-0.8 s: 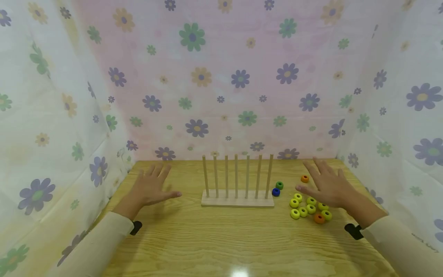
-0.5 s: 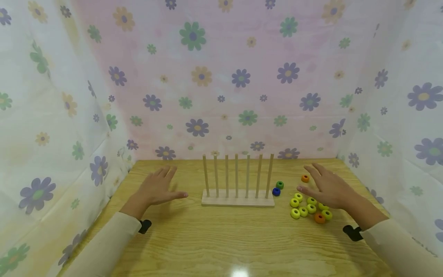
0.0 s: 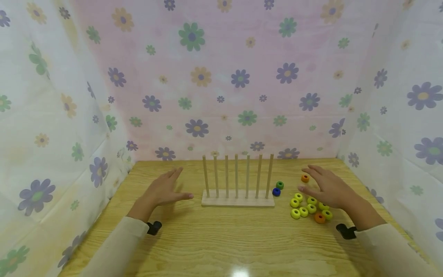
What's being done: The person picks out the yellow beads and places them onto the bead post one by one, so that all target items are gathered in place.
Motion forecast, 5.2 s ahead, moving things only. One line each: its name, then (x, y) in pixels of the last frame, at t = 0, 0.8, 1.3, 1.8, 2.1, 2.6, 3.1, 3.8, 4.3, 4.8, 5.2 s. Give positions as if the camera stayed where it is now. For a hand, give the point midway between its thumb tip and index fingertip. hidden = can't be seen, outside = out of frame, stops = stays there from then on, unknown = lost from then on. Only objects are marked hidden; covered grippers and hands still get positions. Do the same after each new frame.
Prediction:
yellow bead: (298, 198) (298, 198) (298, 198) (298, 198) (298, 198) (298, 198) (298, 198) (298, 196) (298, 193) (295, 187) (295, 184)
left hand: (191, 181) (203, 184) (207, 190) (209, 192) (210, 195) stops
right hand: (305, 179) (304, 181) (304, 189) (303, 194) (303, 195) (303, 197) (301, 198) (300, 196) (300, 193) (298, 188) (297, 185)

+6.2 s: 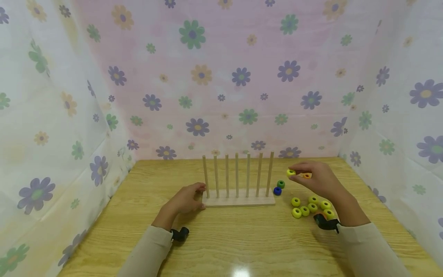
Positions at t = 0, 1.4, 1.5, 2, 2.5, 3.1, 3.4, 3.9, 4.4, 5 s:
yellow bead: (291, 173) (283, 165) (281, 165) (275, 163) (267, 162) (261, 159) (256, 158) (247, 158) (240, 158) (230, 159)
right hand: (293, 174) (286, 168) (285, 167) (278, 167) (270, 165) (264, 162) (259, 161) (251, 162) (244, 162) (234, 162)

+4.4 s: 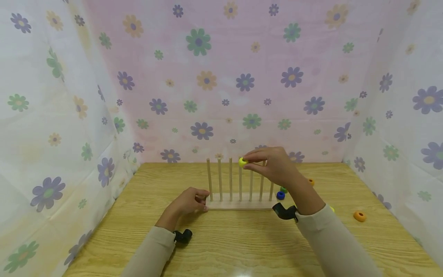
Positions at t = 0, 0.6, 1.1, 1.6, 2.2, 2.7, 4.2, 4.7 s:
yellow bead: (243, 162) (233, 162) (226, 162) (220, 161) (213, 159) (211, 157) (212, 199) (212, 199)
right hand: (247, 165) (237, 166) (231, 165) (225, 166) (218, 164) (215, 160) stops

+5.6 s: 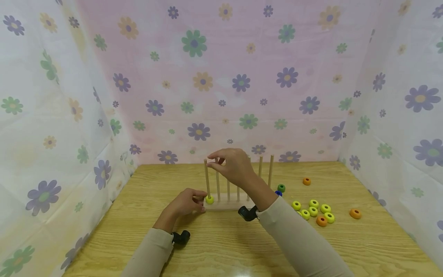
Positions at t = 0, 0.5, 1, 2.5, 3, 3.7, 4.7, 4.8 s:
right hand: (211, 162) (213, 164) (223, 168) (259, 181) (273, 188) (285, 191) (300, 196) (299, 197)

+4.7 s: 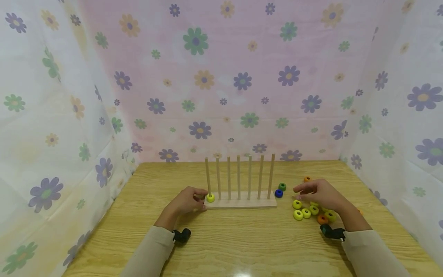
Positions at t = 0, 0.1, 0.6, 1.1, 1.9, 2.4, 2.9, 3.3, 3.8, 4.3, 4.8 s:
yellow bead: (297, 205) (297, 205) (296, 204) (295, 202) (295, 201) (295, 199) (295, 196) (294, 194) (293, 193) (292, 190) (291, 188)

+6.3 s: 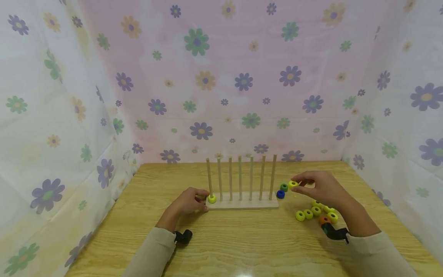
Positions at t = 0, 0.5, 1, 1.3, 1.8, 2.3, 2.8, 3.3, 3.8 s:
yellow bead: (293, 184) (290, 185) (285, 181) (279, 179) (269, 176) (262, 173) (255, 173) (249, 171) (244, 168)
right hand: (295, 186) (292, 187) (287, 184) (281, 182) (272, 179) (266, 176) (258, 176) (253, 174) (247, 172)

